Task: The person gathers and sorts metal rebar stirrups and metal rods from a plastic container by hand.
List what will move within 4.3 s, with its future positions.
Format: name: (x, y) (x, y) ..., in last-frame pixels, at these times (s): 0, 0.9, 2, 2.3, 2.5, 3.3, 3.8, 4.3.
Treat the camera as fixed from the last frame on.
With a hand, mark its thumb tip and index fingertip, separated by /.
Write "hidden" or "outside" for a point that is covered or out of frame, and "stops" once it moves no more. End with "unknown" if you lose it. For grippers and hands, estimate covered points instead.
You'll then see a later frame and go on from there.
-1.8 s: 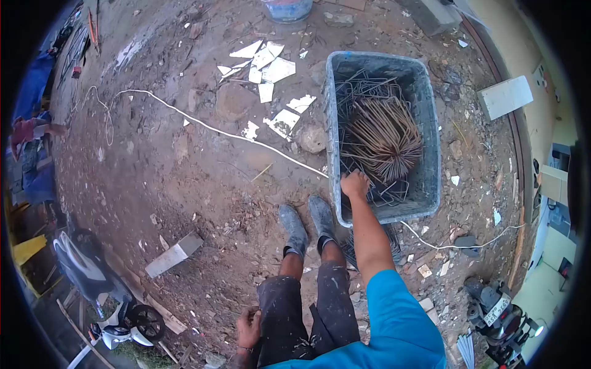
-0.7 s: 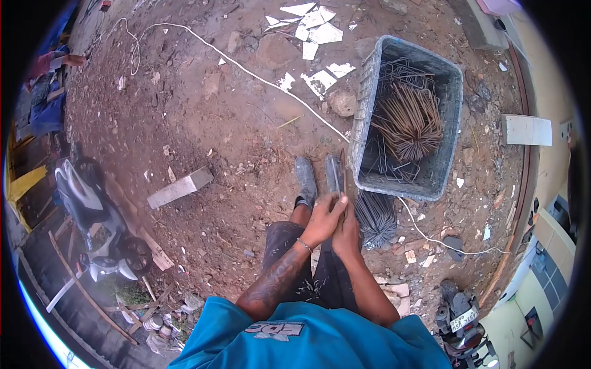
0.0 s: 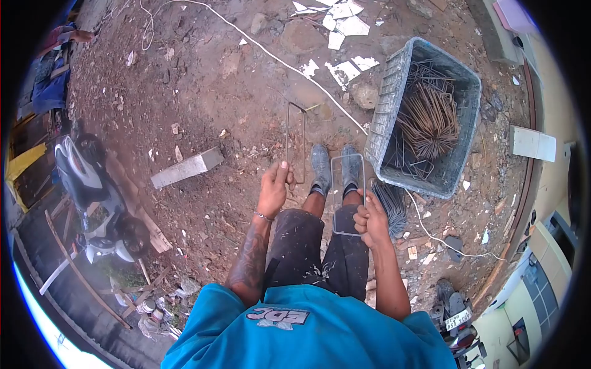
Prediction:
stacked bundle of rebar stirrups: (295, 144) (351, 182) (369, 170) (386, 164) (380, 167) (350, 183) (342, 175) (362, 163)
rectangular rebar stirrup: hidden hidden (409, 148) (420, 163) (416, 168) hidden hidden hidden
left hand: (287, 164)/(295, 172) (348, 208)/(356, 203) (369, 173)/(373, 170) (384, 169)/(388, 166) (381, 172)/(384, 170) (348, 191)/(350, 194) (343, 179)/(346, 180) (364, 171)/(368, 168)
right hand: (368, 198)/(361, 191) (364, 187)/(362, 181) (417, 163)/(410, 163) (427, 188)/(419, 186) (419, 198)/(413, 194) (386, 150)/(388, 149) (406, 151)/(407, 149) (429, 180)/(424, 175)

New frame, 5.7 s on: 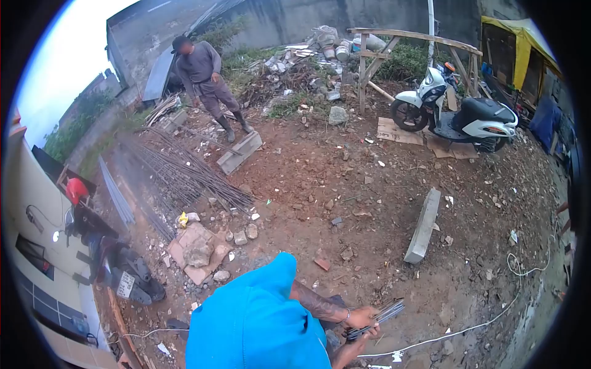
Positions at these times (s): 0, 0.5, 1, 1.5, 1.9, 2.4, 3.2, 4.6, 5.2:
stacked bundle of rebar stirrups: (379, 318) (368, 306) (358, 288) (374, 291) (360, 344) (344, 352) (359, 353) outside (391, 317)
left hand: (378, 324)/(381, 322) (374, 305)/(371, 310) (360, 292)/(358, 296) (375, 295)/(370, 304) (363, 343)/(357, 345) (343, 351)/(340, 351) (355, 355)/(351, 357) outside (396, 328)/(390, 330)
right hand: (367, 336)/(366, 329) (352, 316)/(346, 316) (342, 299)/(338, 300) (348, 301)/(343, 301) (314, 355)/(313, 357) (309, 363)/(303, 368) outside outside outside

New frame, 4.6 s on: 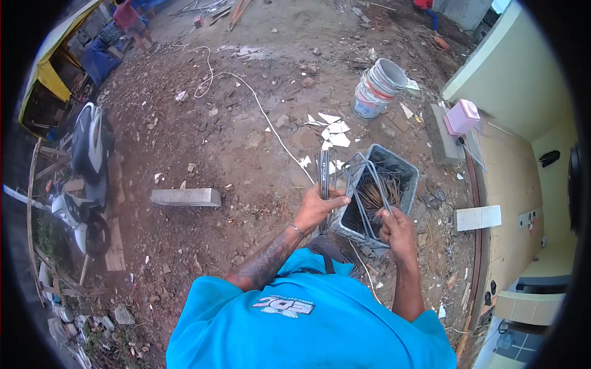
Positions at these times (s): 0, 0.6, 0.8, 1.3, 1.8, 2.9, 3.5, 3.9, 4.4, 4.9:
stacked bundle of rebar stirrups: (324, 177) (257, 206) (255, 199) (230, 197) (230, 198) (217, 194) (217, 195) (216, 196) (210, 202) (221, 204)
tangled bunch of rebar stirrups: (368, 198) (319, 190) (290, 179) (281, 138) (291, 109) (247, 147) (261, 160) (271, 174) (260, 188) (265, 184)
left hand: (345, 195)/(337, 191) (264, 196)/(268, 199) (258, 193)/(270, 198) (228, 184)/(243, 186) (227, 183)/(237, 195) (224, 179)/(228, 182) (223, 181)/(227, 186) (225, 181)/(229, 185) (213, 187)/(218, 191) (229, 193)/(233, 197)
right hand: (386, 211)/(379, 216) (353, 199)/(346, 207) (333, 193)/(325, 202) (333, 164)/(321, 178) (346, 134)/(331, 154) (279, 130)/(269, 141) (298, 149)/(300, 149) (307, 168)/(304, 169) (308, 178)/(302, 182) (300, 172)/(292, 178)

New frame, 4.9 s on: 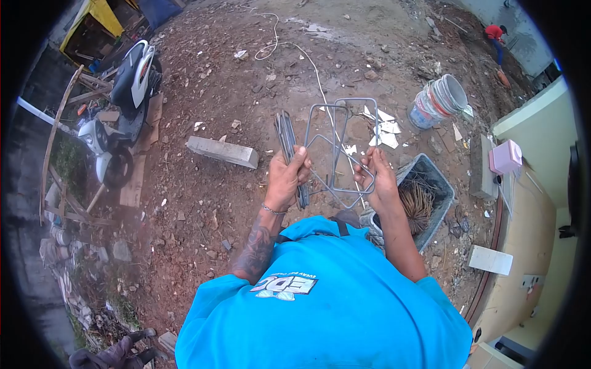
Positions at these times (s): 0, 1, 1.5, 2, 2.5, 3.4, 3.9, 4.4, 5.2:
stacked bundle of rebar stirrups: (291, 159) (298, 169) (273, 146) (281, 152) (268, 145) (238, 125) (254, 128) (244, 128) (263, 112)
tangled bunch of rebar stirrups: (342, 152) (355, 152) (344, 146) (344, 149) (326, 146) (328, 140) (341, 143) (351, 148) (372, 157)
left hand: (303, 149)/(305, 155) (317, 161)/(314, 165) (299, 145)/(301, 149) (306, 156)/(306, 159) (287, 141)/(291, 145) (244, 100)/(254, 106) (244, 100)/(256, 103) (237, 97)/(247, 101) (270, 84)/(277, 92)
right hand: (376, 152)/(367, 155) (372, 150)/(375, 149) (362, 159)/(371, 156) (371, 150)/(367, 153) (362, 158)/(355, 162) (360, 170)/(351, 171) (359, 168)/(354, 169) (394, 169)/(384, 169) (411, 163)/(403, 169)

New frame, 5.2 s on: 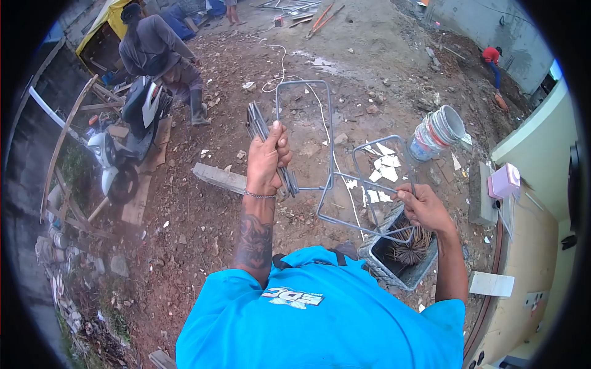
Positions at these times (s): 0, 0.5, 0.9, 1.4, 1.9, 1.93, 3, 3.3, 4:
stacked bundle of rebar stirrups: (271, 148) (283, 134) (296, 137) (279, 144) (307, 174) (305, 174) (294, 185) (288, 185) (291, 191)
tangled bunch of rebar stirrups: (365, 189) (367, 183) (365, 184) (413, 176) (339, 149) (337, 150) (334, 162) (334, 162) (322, 169)
left hand: (278, 123)/(284, 130) (303, 122)/(305, 133) (297, 101)/(303, 112) (287, 126)/(296, 131) (310, 155)/(323, 156) (309, 155)/(322, 156) (301, 172)/(308, 178) (293, 172)/(302, 177) (296, 179)/(300, 175)
right hand: (402, 194)/(395, 199) (411, 189)/(406, 184) (402, 195)/(397, 191) (413, 187)/(409, 199) (319, 183)/(334, 179) (319, 184)/(332, 177) (322, 184)/(337, 183) (326, 183)/(341, 181) (306, 196)/(320, 193)

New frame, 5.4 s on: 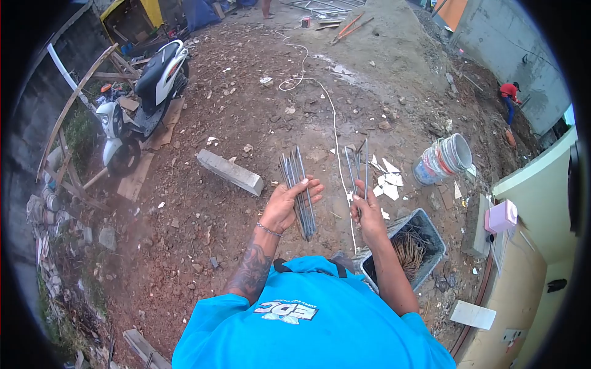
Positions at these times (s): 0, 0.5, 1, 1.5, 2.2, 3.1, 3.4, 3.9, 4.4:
stacked bundle of rebar stirrups: (299, 192) (307, 200) (296, 199) (283, 193) (292, 204) (311, 232) (308, 230) (315, 235) (304, 229)
tangled bunch of rebar stirrups: (358, 173) (346, 191) (361, 192) (362, 192) (328, 215) (336, 229) (335, 235) (334, 234) (325, 215)
left hand: (306, 181)/(312, 178) (314, 187)/(321, 187) (298, 184)/(307, 184) (282, 179)/(291, 180) (304, 203)/(303, 201) (325, 242)/(321, 239) (324, 242)/(320, 239) (326, 244)/(324, 241) (310, 219)/(318, 221)
right hand: (355, 197)/(355, 183) (345, 216)/(346, 195) (356, 235)/(354, 218) (362, 232)/(359, 218) (345, 233)/(347, 217) (327, 219)/(322, 225) (335, 223)/(333, 227) (330, 232)/(327, 234) (323, 238)/(324, 234)

